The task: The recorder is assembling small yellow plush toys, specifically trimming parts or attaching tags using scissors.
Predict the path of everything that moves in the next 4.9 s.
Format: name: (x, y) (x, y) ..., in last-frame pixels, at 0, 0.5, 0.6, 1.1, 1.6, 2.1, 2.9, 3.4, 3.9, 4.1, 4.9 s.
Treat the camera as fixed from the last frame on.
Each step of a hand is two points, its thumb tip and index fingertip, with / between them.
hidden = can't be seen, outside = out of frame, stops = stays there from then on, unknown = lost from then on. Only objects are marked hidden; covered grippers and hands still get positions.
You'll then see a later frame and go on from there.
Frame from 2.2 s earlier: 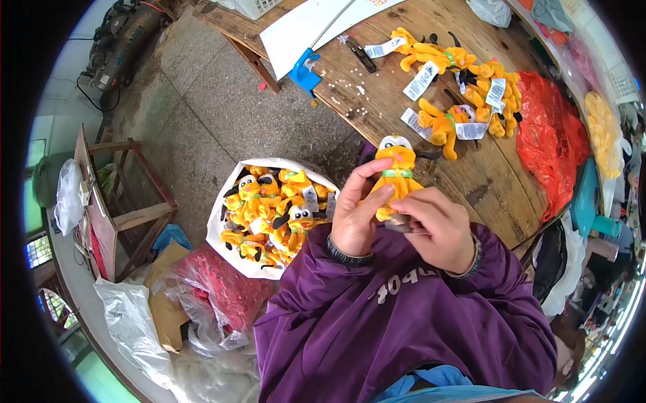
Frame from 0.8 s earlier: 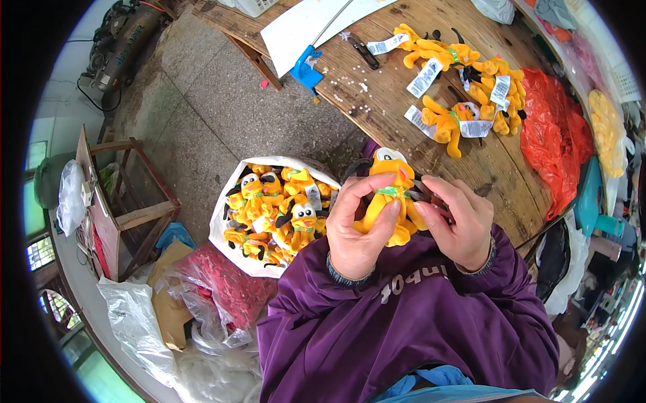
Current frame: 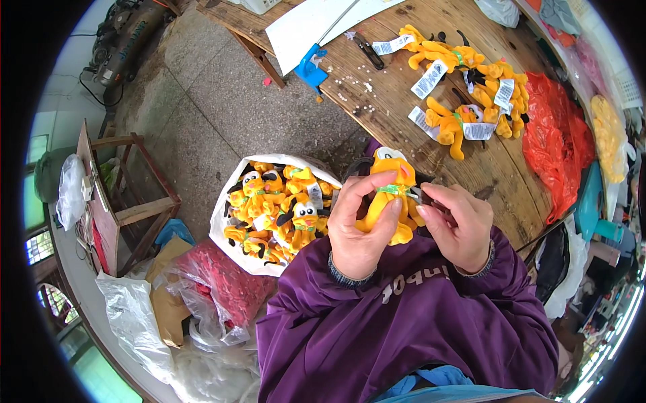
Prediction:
yellow plush dog toy: (392, 194) (393, 195) (393, 195) (396, 194) (403, 199) (403, 195) (389, 174) (389, 170) (388, 191) (397, 200) (409, 200)
small metal thread snips: (424, 198) (419, 197) (419, 196) (433, 191) (431, 161) (441, 148) (411, 199) (436, 181) (458, 165) (440, 165) (443, 153)
left hand: (398, 208)/(391, 179) (399, 209)/(392, 180) (398, 208)/(391, 179) (394, 208)/(381, 181) (397, 218)/(391, 201) (390, 210)/(382, 201) (387, 211)/(388, 199) (384, 207)/(390, 198) (374, 196)/(370, 175) (375, 198)/(377, 177) (394, 219)/(385, 193)
right hand: (421, 210)/(426, 189) (418, 207)/(421, 188) (418, 207)/(421, 188) (416, 196)/(421, 178) (422, 175)/(411, 158) (435, 168)/(418, 143) (413, 203)/(416, 179) (417, 198)/(419, 177) (441, 181)/(436, 151) (431, 182)/(425, 152) (433, 170)/(427, 174)

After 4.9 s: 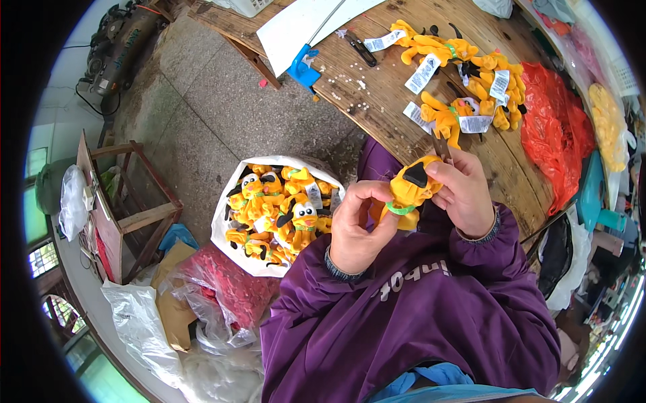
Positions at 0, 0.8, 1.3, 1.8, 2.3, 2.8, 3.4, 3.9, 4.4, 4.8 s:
yellow plush dog toy: (409, 195) (354, 194) hidden hidden hidden hidden hidden hidden hidden hidden
yellow plush dog toy: (445, 118) (445, 118) (445, 118) (451, 110) (408, 170) (390, 197) (396, 202) (401, 195) (397, 191) (393, 194)
small metal thread snips: (441, 147) hidden hidden hidden hidden (424, 198) (423, 201) (434, 193) (425, 186) (412, 195)
left hand: (395, 216)/(385, 190) (362, 214)/(352, 182) (262, 241)/(252, 239) (257, 214)/(248, 196) (399, 178)/(398, 144) (388, 211)/(379, 178) (393, 208)/(389, 177) (395, 201)/(394, 177) stops
right hand: (431, 165)/(426, 169) (427, 166)/(414, 165) (444, 154)/(434, 151) (443, 139)/(446, 122) (423, 204)/(418, 185) (420, 208)/(420, 184) (421, 209)/(423, 188) (416, 200)/(421, 179) (409, 199)/(412, 185) (399, 193)/(402, 179)

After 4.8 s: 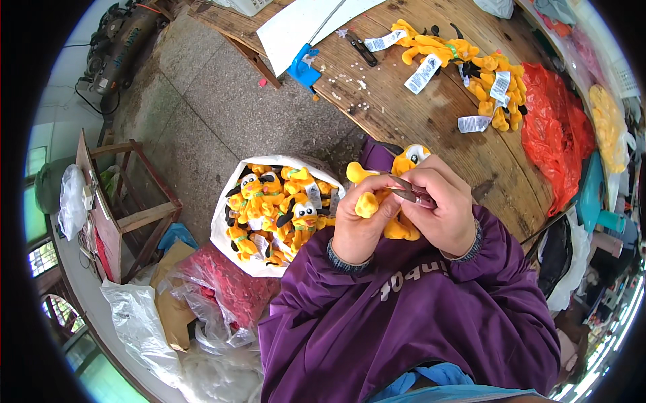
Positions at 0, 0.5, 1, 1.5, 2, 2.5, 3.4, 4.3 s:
yellow plush dog toy: (398, 196) (398, 189) (395, 189) (390, 188) (389, 186) (389, 186) (279, 190) (248, 217)
yellow plush dog toy: (496, 80) (496, 80) (496, 80) (496, 80) (496, 80) (496, 80) (496, 80) (512, 79)
small metal thread snips: (415, 196) (412, 196) (404, 194) (401, 192) (400, 191) (399, 191) hidden hidden
left hand: (401, 200)/(398, 182) (383, 186)/(384, 176) (381, 190)/(379, 177) (381, 194)/(374, 180) (382, 195)/(373, 182) (382, 199)/(376, 186) (283, 204)/(266, 183) (259, 240)/(250, 230)
right hand: (402, 195)/(405, 180) (418, 210)/(422, 189) (412, 202)/(413, 187) (410, 201)/(411, 187) unknown

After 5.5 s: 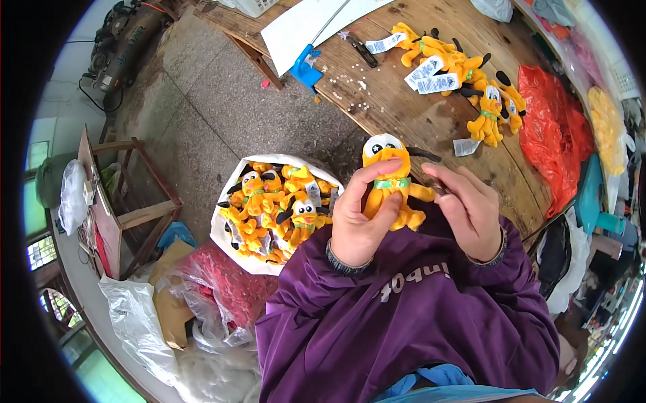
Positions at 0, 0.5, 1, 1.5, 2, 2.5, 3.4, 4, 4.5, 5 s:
yellow plush dog toy: (390, 184) (394, 189) (390, 191) (395, 191) (399, 187) (399, 185) (408, 189) (413, 195) (401, 198) (404, 191)
small metal thread snips: (436, 185) (416, 201) (439, 185) (440, 179) (426, 194) (413, 192) (450, 154) (446, 138) (445, 149) (444, 159)
left hand: (396, 204)/(395, 167) (396, 209)/(405, 173) (397, 215)/(401, 177) (396, 213)/(402, 178) (389, 192)/(390, 178) (388, 192)/(388, 182) (394, 203)/(393, 193) (397, 215)/(395, 195) (381, 201)/(384, 183) (396, 214)/(390, 181)
right hand: (434, 203)/(429, 187) (415, 199)/(412, 183) (420, 206)/(421, 190) (421, 194)/(415, 184) (422, 208)/(421, 182) (420, 202)/(422, 182) (439, 168)/(439, 148) (430, 158)/(417, 149) (428, 177)/(418, 157) (423, 175)/(423, 169)

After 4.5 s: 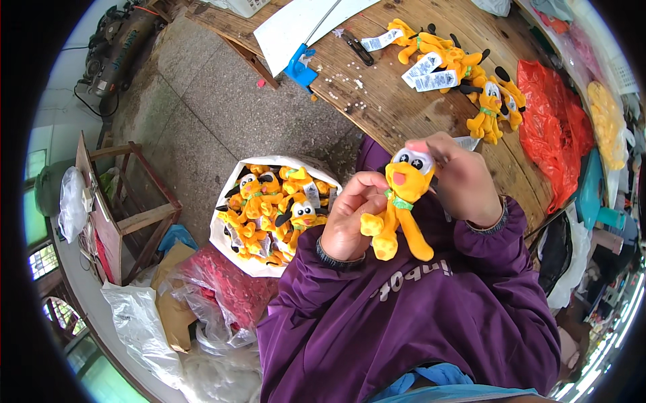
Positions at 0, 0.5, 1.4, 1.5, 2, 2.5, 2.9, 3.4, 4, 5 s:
yellow plush dog toy: (402, 201) (405, 194) (391, 197) (389, 199) (385, 202) (380, 201) (377, 201) (375, 200) (374, 202) (337, 226)
small metal thread snips: (446, 148) (445, 158) (414, 199) (418, 201) (436, 165) (415, 193) (412, 191) (408, 190) (401, 190) (430, 166)
left hand: (383, 202)/(385, 184) (398, 215)/(391, 182) (406, 214)/(399, 181) (406, 212)/(401, 182) (400, 206)/(398, 192) (396, 202)/(392, 186) (394, 202)/(389, 187) (386, 200)/(382, 185) (386, 199)/(381, 185) (348, 221)/(342, 213)
right hand: (428, 176)/(418, 157) (424, 174)/(423, 169) (415, 188)/(416, 183) (412, 191)/(414, 186) (420, 187)/(418, 181) (410, 204)/(414, 188) (413, 192)/(418, 179) (407, 199)/(411, 187) (404, 199)/(408, 189) (414, 162)/(414, 155)

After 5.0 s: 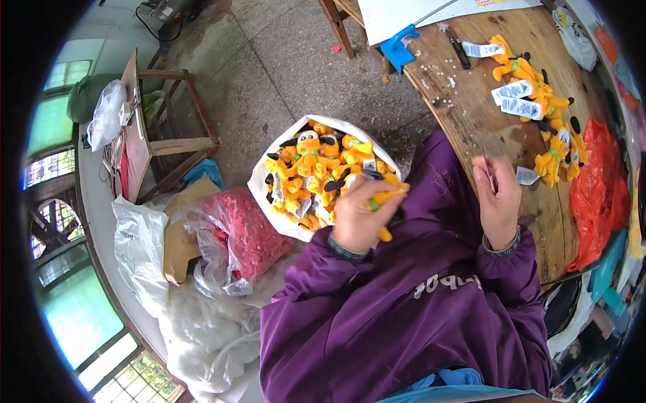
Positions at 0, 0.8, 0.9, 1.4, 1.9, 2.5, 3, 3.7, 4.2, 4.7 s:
yellow plush dog toy: (554, 155) (557, 143) (551, 143) (513, 169) (477, 192) (477, 199) (478, 201) (463, 211) stops
small metal thread snips: (491, 176) (546, 164) (548, 164) (522, 202) (497, 210) (510, 189) (511, 190) (508, 198) (480, 217) (476, 215)
left hand: (394, 200)/(391, 191) (296, 200)/(297, 190) (297, 192)/(297, 181) (469, 192)/(481, 163) (458, 202)/(468, 164) (458, 202)/(466, 185) (459, 203)/(468, 190) (451, 194)/(454, 191) (450, 196)/(456, 197) (452, 194)/(457, 196)
right hand: (478, 167)/(479, 160) (537, 161)/(545, 155) (545, 160)/(554, 156) (504, 193)/(516, 178) (484, 200)/(492, 183) (487, 197)/(485, 193) (491, 202)/(485, 200) (489, 209)/(487, 197) (474, 230)/(482, 212) (472, 228)/(478, 211)

